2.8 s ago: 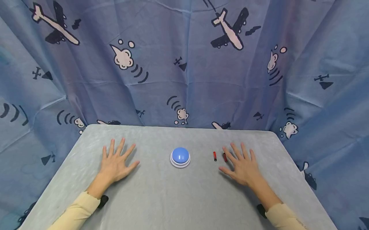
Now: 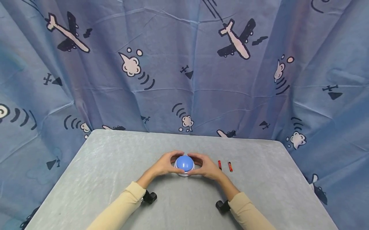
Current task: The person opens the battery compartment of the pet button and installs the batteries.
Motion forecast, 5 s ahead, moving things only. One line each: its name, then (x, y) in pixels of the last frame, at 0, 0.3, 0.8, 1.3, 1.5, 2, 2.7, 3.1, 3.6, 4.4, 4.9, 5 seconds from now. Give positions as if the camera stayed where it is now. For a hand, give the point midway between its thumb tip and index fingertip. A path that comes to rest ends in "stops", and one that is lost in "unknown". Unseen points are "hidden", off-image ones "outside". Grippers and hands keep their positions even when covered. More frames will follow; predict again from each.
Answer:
left hand: (190, 162) (190, 163) (191, 162) (191, 161) (192, 160) (194, 161) (195, 160) (196, 161) (197, 158) (198, 159) stops

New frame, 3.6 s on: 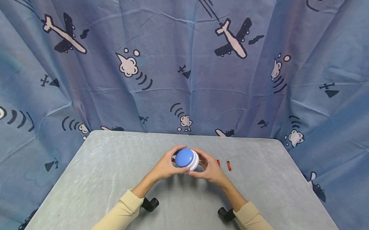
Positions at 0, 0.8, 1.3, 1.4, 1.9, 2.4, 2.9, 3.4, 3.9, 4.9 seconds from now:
blue and white pet button: (187, 160) (186, 161) (186, 161) (186, 162) (187, 163) (187, 162) (188, 163) (188, 165) (187, 166) (182, 169)
white battery cover: hidden hidden hidden hidden hidden (191, 168) (191, 168) (189, 171) (188, 171) (184, 174)
left hand: (195, 157) (196, 159) (196, 160) (197, 160) (198, 161) (195, 160) (194, 161) (192, 163) (190, 165) (187, 168)

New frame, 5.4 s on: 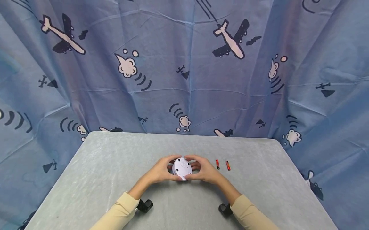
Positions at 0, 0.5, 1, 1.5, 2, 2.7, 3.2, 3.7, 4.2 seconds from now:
right hand: (191, 167) (191, 167) (191, 166) (193, 167) (194, 166) (190, 170) (191, 170) (195, 168) (199, 168)

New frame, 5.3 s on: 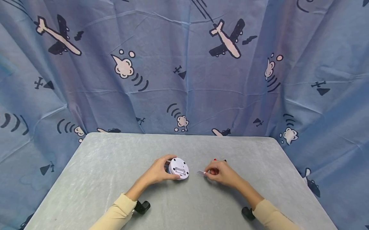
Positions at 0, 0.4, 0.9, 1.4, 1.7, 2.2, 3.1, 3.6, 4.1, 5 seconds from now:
white battery cover: (202, 172) (199, 179) stops
orange and black battery: (215, 160) (215, 160) (215, 160) (216, 163) (216, 163) (216, 164) (201, 161) (184, 163) (181, 165) (181, 167)
left hand: (185, 166) (183, 167) (182, 167) (181, 168) (181, 169) (174, 174) (180, 171) (182, 167) stops
right hand: (211, 174) (215, 174) (222, 165) (221, 164) (222, 164) (222, 165) (208, 162) (190, 164) (188, 165) (189, 168)

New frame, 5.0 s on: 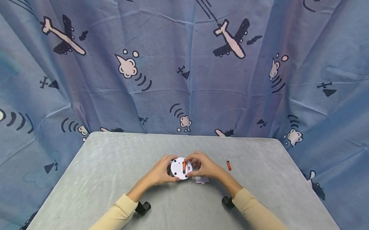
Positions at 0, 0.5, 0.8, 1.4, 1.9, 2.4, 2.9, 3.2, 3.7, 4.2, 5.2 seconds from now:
right hand: (192, 168) (192, 170) (192, 170) (191, 172) (202, 164) (219, 162) (231, 162) (236, 163) (237, 164) (234, 165) (233, 165)

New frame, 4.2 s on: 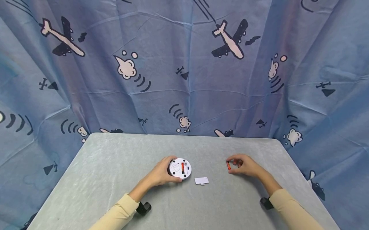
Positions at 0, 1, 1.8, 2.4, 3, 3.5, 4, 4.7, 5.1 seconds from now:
orange and black battery: (228, 165) (228, 165) (211, 163) (199, 165) (191, 167) (187, 169) stops
right hand: (233, 166) (232, 165) (216, 164) (205, 166) (197, 168) (193, 171) (194, 169) (192, 167) (192, 166)

